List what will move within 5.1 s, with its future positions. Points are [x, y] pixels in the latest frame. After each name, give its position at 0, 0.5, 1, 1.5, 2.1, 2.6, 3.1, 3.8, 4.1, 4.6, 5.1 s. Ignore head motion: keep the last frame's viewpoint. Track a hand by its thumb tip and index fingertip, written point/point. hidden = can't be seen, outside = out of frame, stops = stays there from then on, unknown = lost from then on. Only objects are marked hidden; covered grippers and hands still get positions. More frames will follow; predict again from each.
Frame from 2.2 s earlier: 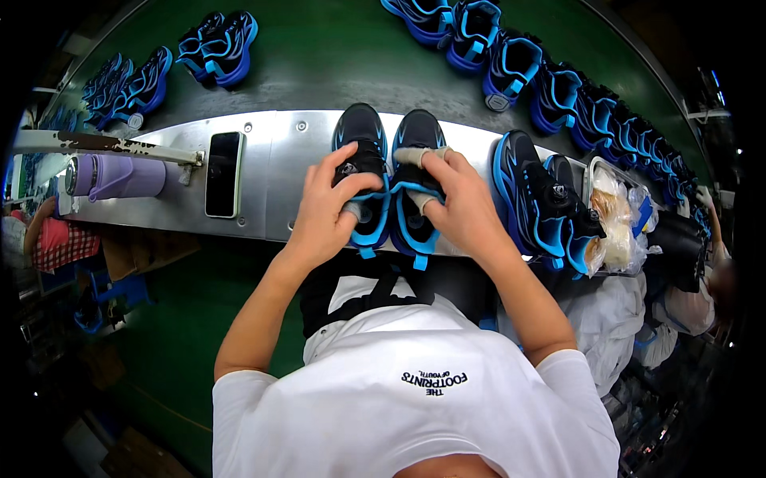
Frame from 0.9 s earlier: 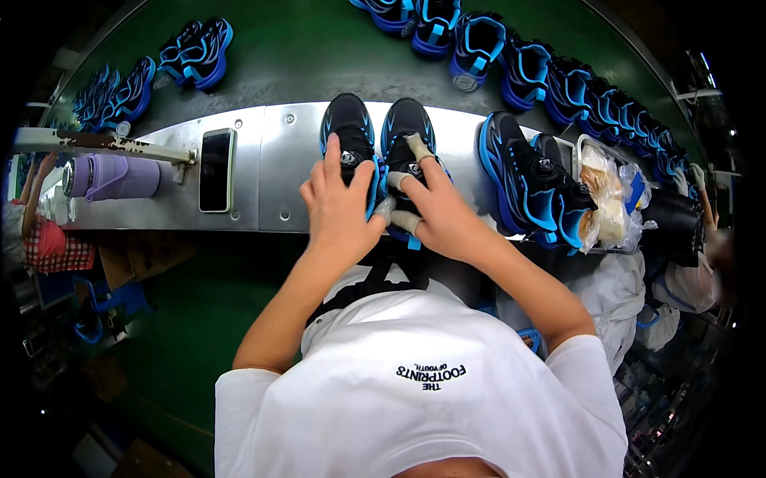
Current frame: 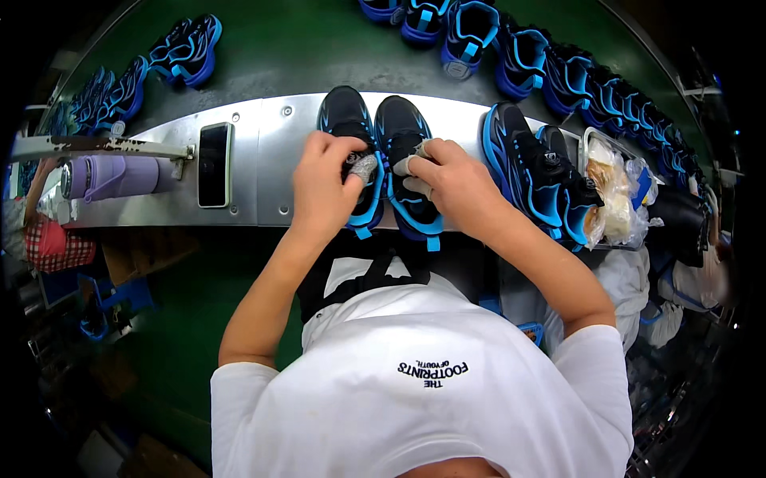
black and blue sneaker: [349, 155] [352, 161] [354, 163] [354, 163] [351, 160] [351, 160] [351, 160] [351, 160] [351, 160] [351, 160] [354, 175]
black and blue sneaker: [407, 165] [410, 170] [412, 172] [412, 170] [408, 161] [409, 162] [419, 164] [419, 162] [419, 165] [413, 180] [413, 180]
left hand: [352, 171]/[361, 147] [354, 175]/[366, 150] [361, 177]/[373, 145] [353, 175]/[363, 139] [410, 202]/[424, 200] [417, 210]/[426, 214] [411, 211]/[424, 209] [415, 210]/[425, 211] [416, 211]/[428, 212] [348, 172]/[348, 160] [350, 184]/[357, 153]
right hand: [412, 187]/[406, 170] [420, 196]/[414, 178] [430, 181]/[412, 159] [422, 189]/[409, 175] [426, 190]/[406, 170] [423, 194]/[407, 173] [421, 192]/[411, 172] [417, 193]/[410, 167] [426, 192]/[413, 172] [396, 106]/[394, 89] [318, 112]/[313, 95]

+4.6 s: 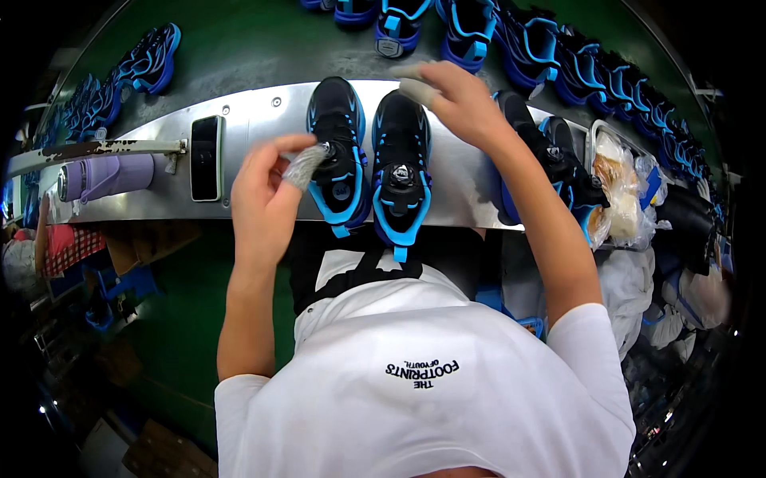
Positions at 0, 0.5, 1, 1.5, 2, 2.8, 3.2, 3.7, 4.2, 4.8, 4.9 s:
black and blue sneaker: [337, 153] [341, 169] [341, 166] [340, 164] [342, 167] [336, 158] [336, 159] [320, 180] [323, 176] [331, 167] [333, 168]
left hand: [327, 168]/[328, 155] [332, 179]/[339, 146] [339, 180]/[345, 150] [341, 182]/[333, 152] [343, 186]/[346, 164] [337, 174]/[324, 168] [326, 175]/[318, 165] [268, 131]/[289, 139] [325, 217]/[340, 201] [366, 256]/[367, 225] [380, 261]/[388, 226]
right hand: [380, 96]/[381, 78] [305, 102]/[302, 85] [309, 98]/[307, 82] [311, 97]/[309, 82] [308, 99]/[306, 86] [342, 203]/[330, 143] [353, 183]/[330, 139] [342, 192]/[309, 149] [330, 201]/[299, 179] [332, 120]/[328, 94] [347, 58]/[365, 32]

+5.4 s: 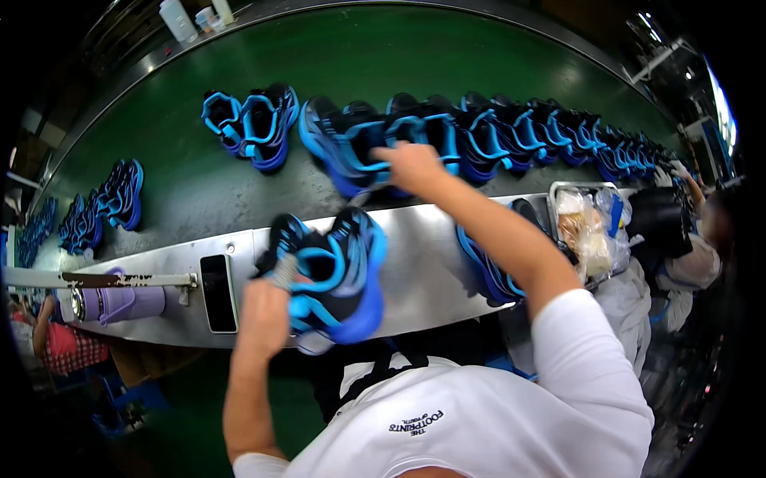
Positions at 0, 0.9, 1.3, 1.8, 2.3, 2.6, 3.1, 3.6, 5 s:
black and blue sneaker: [287, 265] [158, 186] stops
black and blue sneaker: [347, 275] [184, 176] stops
black and blue sneaker: [225, 121] [223, 131] [332, 280] [348, 301] [346, 297] [355, 296] [361, 301] [364, 299] [366, 293]
black and blue sneaker: [269, 125] [272, 136] [384, 258] [394, 273] [399, 275] [404, 276] [408, 277] [411, 277] [422, 271]
black and blue sneaker: [343, 146] [388, 135] stops
left hand: [295, 283]/[300, 283] [248, 147]/[242, 142] [364, 340]/[356, 330] [346, 296]/[347, 264] [359, 335]/[372, 299] [380, 334]/[379, 305] [370, 313]/[364, 289] [376, 309]/[376, 288] [429, 328]/[434, 312]
right hand: [381, 178]/[372, 155] [272, 171]/[258, 145] [413, 321]/[387, 305] [397, 266]/[384, 248] [412, 290]/[391, 267] [421, 301]/[409, 288] [419, 284]/[399, 273] [418, 296]/[402, 281] [426, 288]/[407, 256]

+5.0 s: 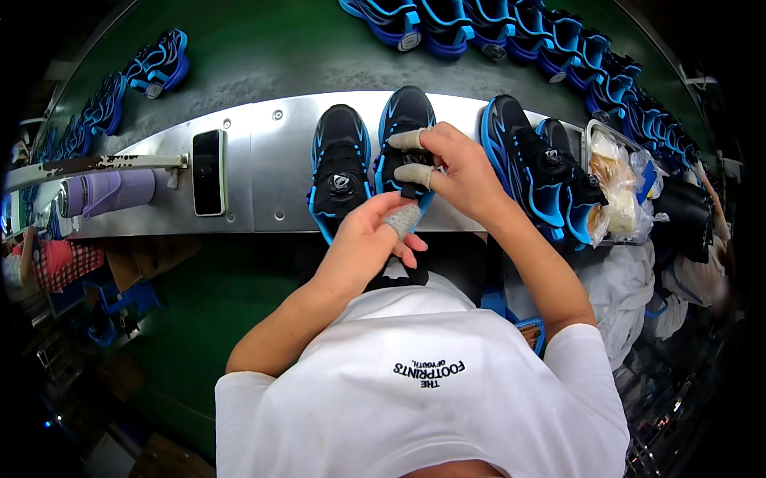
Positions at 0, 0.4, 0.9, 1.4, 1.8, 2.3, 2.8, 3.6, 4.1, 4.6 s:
black and blue sneaker: [340, 171] [340, 171] [340, 171] [340, 171] [340, 171] [345, 181] [339, 183] [329, 176] [328, 171] [225, 101]
black and blue sneaker: [406, 155] [403, 154] [394, 155] [393, 154] [397, 155] [372, 161] [372, 161] [372, 161] [372, 161] [280, 83]
left hand: [405, 224]/[416, 208] [403, 197]/[415, 190] [404, 202]/[415, 192] [403, 201]/[413, 191] [401, 222]/[415, 215] [350, 195]/[349, 159] [345, 202]/[354, 164] [345, 243]/[345, 233] [377, 262]/[383, 226] [295, 123]/[277, 105]
right hand: [410, 177]/[392, 136] [406, 184]/[384, 141] [405, 181]/[380, 147] [401, 178]/[385, 132] [398, 159]/[395, 126] [320, 133]/[312, 107] [316, 132]/[309, 115] [343, 200]/[313, 178] [335, 194]/[314, 172] [427, 74]/[419, 57]

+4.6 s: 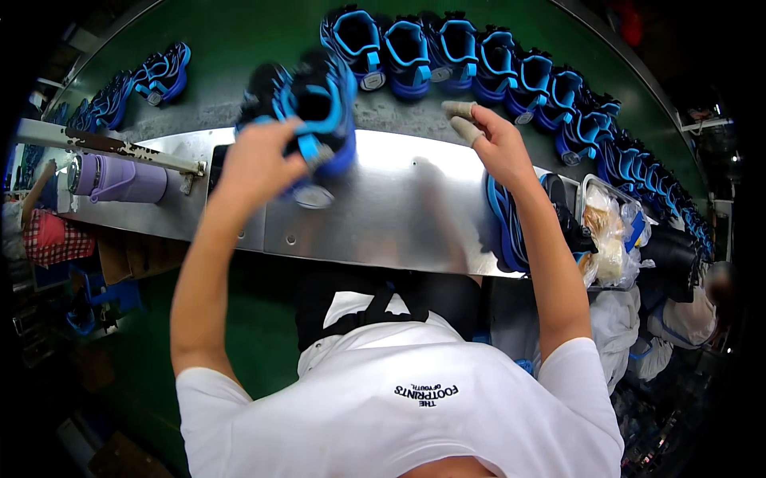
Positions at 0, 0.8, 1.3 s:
black and blue sneaker: [263, 119] [218, 89] [218, 89]
black and blue sneaker: [323, 114] [269, 66] [269, 66]
black and blue sneaker: [354, 48] [376, 152] [387, 197]
black and blue sneaker: [407, 56] [439, 161] [442, 207]
left hand: [324, 154]/[306, 133] [372, 225]/[378, 208] [371, 190]/[384, 160]
right hand: [449, 125]/[443, 107] [435, 237]/[418, 207] [444, 204]/[431, 175]

